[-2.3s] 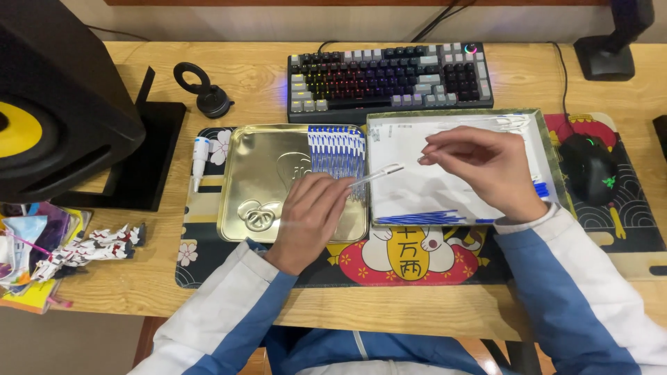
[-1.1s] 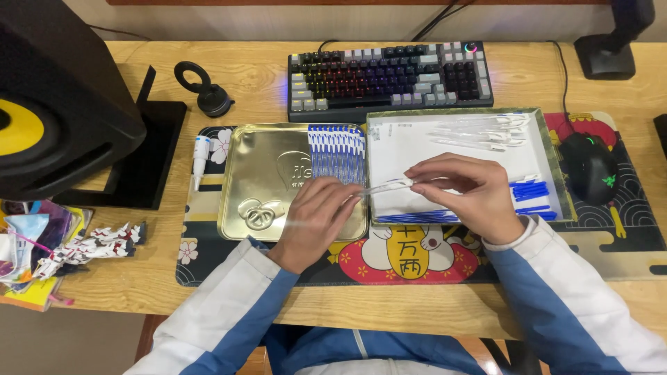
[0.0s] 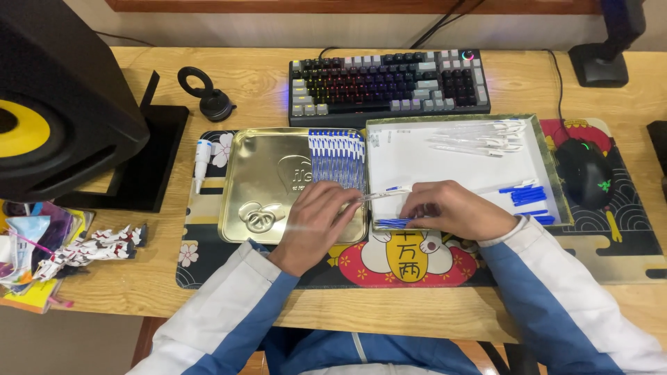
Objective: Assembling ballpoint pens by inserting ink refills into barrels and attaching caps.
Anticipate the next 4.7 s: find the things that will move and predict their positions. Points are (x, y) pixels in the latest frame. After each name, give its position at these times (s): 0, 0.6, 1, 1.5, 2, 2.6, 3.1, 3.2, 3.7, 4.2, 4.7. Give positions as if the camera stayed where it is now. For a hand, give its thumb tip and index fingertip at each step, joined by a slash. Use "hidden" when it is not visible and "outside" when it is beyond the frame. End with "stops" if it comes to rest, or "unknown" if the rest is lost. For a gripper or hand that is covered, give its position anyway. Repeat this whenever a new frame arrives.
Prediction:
thin blue ink refill: hidden (420, 217) (421, 177) (460, 168) (466, 165) (418, 191) (368, 200) (370, 199) (373, 201) (375, 201) (378, 204)
blue pen cap plunger: hidden hidden hidden hidden hidden hidden hidden hidden hidden (493, 189) (438, 196)
right hand: (407, 224)/(399, 216) (407, 221)/(403, 215) (434, 186)/(422, 182) (448, 177)/(436, 174) (452, 174)/(440, 174) (419, 201)/(406, 184) (495, 213)/(485, 203) (519, 215)/(509, 202) (530, 219)/(524, 215) (484, 202)/(482, 191) (426, 202)/(421, 191)

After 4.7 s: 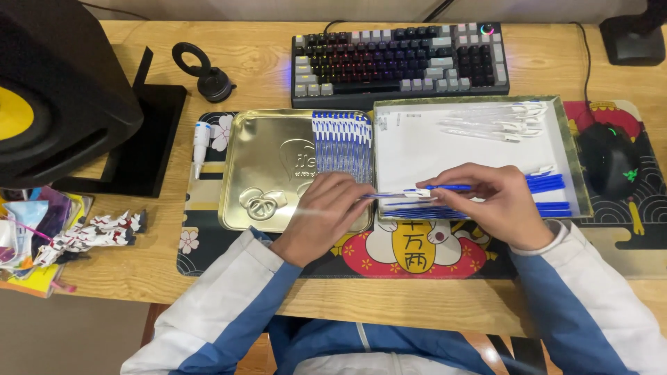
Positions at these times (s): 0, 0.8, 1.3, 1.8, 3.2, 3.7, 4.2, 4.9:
clear pen barrel with white clip: (391, 195) (388, 201) (393, 205) (384, 208) (307, 151) (302, 157) (312, 149) (311, 146)
thin blue ink refill: (385, 195) (383, 201) (387, 205) (380, 207) (307, 155) (302, 161) hidden hidden
blue pen cap plunger: (450, 187) (445, 201) (442, 210) (411, 213) (307, 125) (302, 136) hidden hidden
left hand: (367, 204)/(374, 191) (371, 206)/(373, 194) (373, 209)/(379, 198) (370, 210)/(374, 202) (315, 169)/(304, 137) (308, 167)/(300, 149) (318, 162)/(310, 133) (327, 150)/(317, 125)
right hand: (437, 194)/(432, 181) (436, 211)/(426, 193) (426, 219)/(412, 196) (424, 221)/(407, 210) (478, 156)/(464, 146) (499, 146)/(484, 158) (501, 145)/(486, 160) (489, 164)/(486, 152)

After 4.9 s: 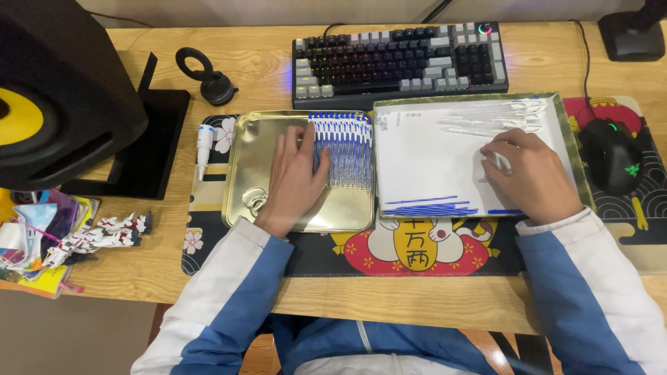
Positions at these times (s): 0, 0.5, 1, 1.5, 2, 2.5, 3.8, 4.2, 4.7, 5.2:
clear pen barrel with white clip: hidden (486, 138) (476, 141) (471, 154) (414, 194) (429, 202) (423, 197) stops
left hand: (326, 149)/(316, 124) (323, 143)/(313, 118) (325, 146)/(316, 115) (339, 161)/(346, 130) (395, 206)/(411, 186) (400, 211)/(407, 198) stops
right hand: (487, 161)/(485, 149) (491, 155)/(491, 142) (494, 154)/(493, 144) (483, 156)/(485, 147) (432, 201)/(424, 192) (487, 185)/(482, 163) (591, 165)/(602, 133) (593, 168)/(610, 135) stops

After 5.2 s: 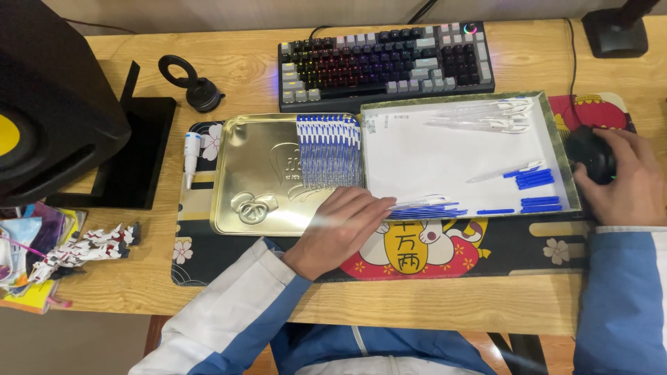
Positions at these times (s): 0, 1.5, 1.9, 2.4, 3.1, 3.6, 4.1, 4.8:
clear pen barrel with white clip: (410, 203) (411, 202) (412, 203) (410, 198) (394, 183) (384, 180) (382, 180) (386, 184)
thin blue ink refill: hidden hidden hidden hidden (427, 207) (447, 186) (474, 156) (454, 164)
left hand: (384, 215)/(392, 201) (385, 213)/(390, 200) (385, 213)/(391, 199) (383, 213)/(389, 196) (369, 201)/(373, 184) (361, 196)/(361, 181) (359, 194)/(359, 182) (365, 198)/(364, 186)
right hand: (581, 166)/(596, 131) (576, 173)/(594, 138) (593, 162)/(604, 128) (461, 208)/(454, 197) (448, 216)/(437, 208) (479, 175)/(474, 170) (519, 135)/(520, 131) (501, 142)/(502, 139)

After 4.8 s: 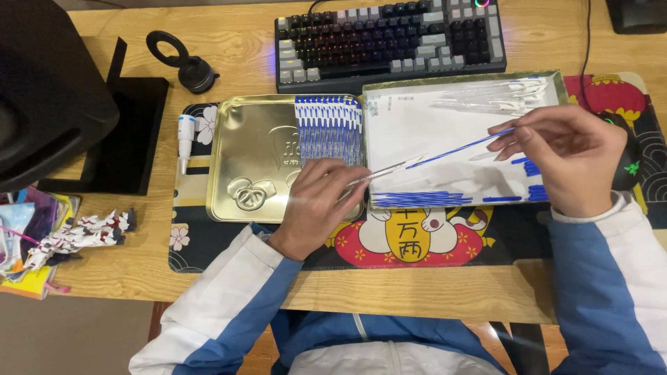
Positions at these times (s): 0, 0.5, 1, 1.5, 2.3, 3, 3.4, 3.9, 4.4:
clear pen barrel with white clip: (388, 170) (390, 169) (363, 146) (374, 152) (377, 155) (380, 156) (382, 157) (375, 149) (377, 149)
thin blue ink refill: (461, 149) (456, 149) (470, 126) (442, 117) (405, 105) (385, 105) (386, 103) (454, 74) (468, 102)
left hand: (365, 184)/(364, 172) (364, 184)/(364, 175) (352, 178)/(349, 168) stops
right hand: (513, 125)/(514, 121) (501, 128)/(503, 124) (517, 110)/(515, 111) (450, 113)/(428, 114) (406, 115)/(400, 111) (387, 114)/(377, 110) (391, 112)/(387, 111) (405, 107)/(400, 103) (424, 122)/(411, 119)

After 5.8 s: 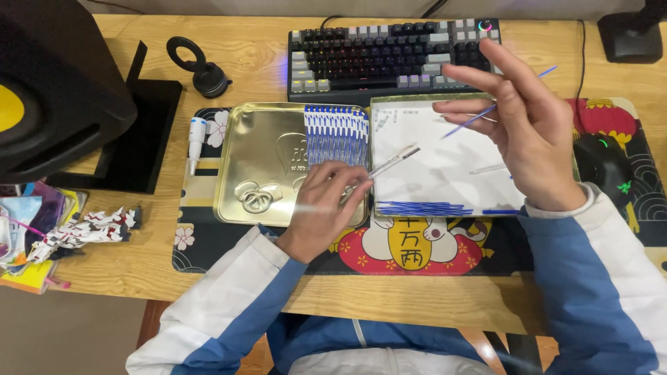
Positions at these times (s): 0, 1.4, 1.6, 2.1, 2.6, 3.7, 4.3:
clear pen barrel with white clip: (388, 165) (381, 164) (377, 163) (383, 163) (385, 162) (397, 172) (409, 189)
thin blue ink refill: (497, 104) (375, 170) (372, 167) (377, 167) (378, 166) (390, 175) (401, 194)
blue pen cap plunger: hidden hidden hidden hidden hidden (452, 152) (441, 175)
left hand: (369, 186)/(365, 174) (366, 186)/(362, 172) (362, 184)/(362, 172) (365, 184)/(365, 173) (364, 185)/(366, 172) (367, 190)/(373, 178) (380, 214)/(387, 193)
right hand: (504, 86)/(484, 43) (454, 168)/(433, 130) (480, 189)/(470, 174) (511, 207)/(499, 196) (523, 209)/(521, 211) (472, 151)/(469, 143) (452, 180)/(443, 172)

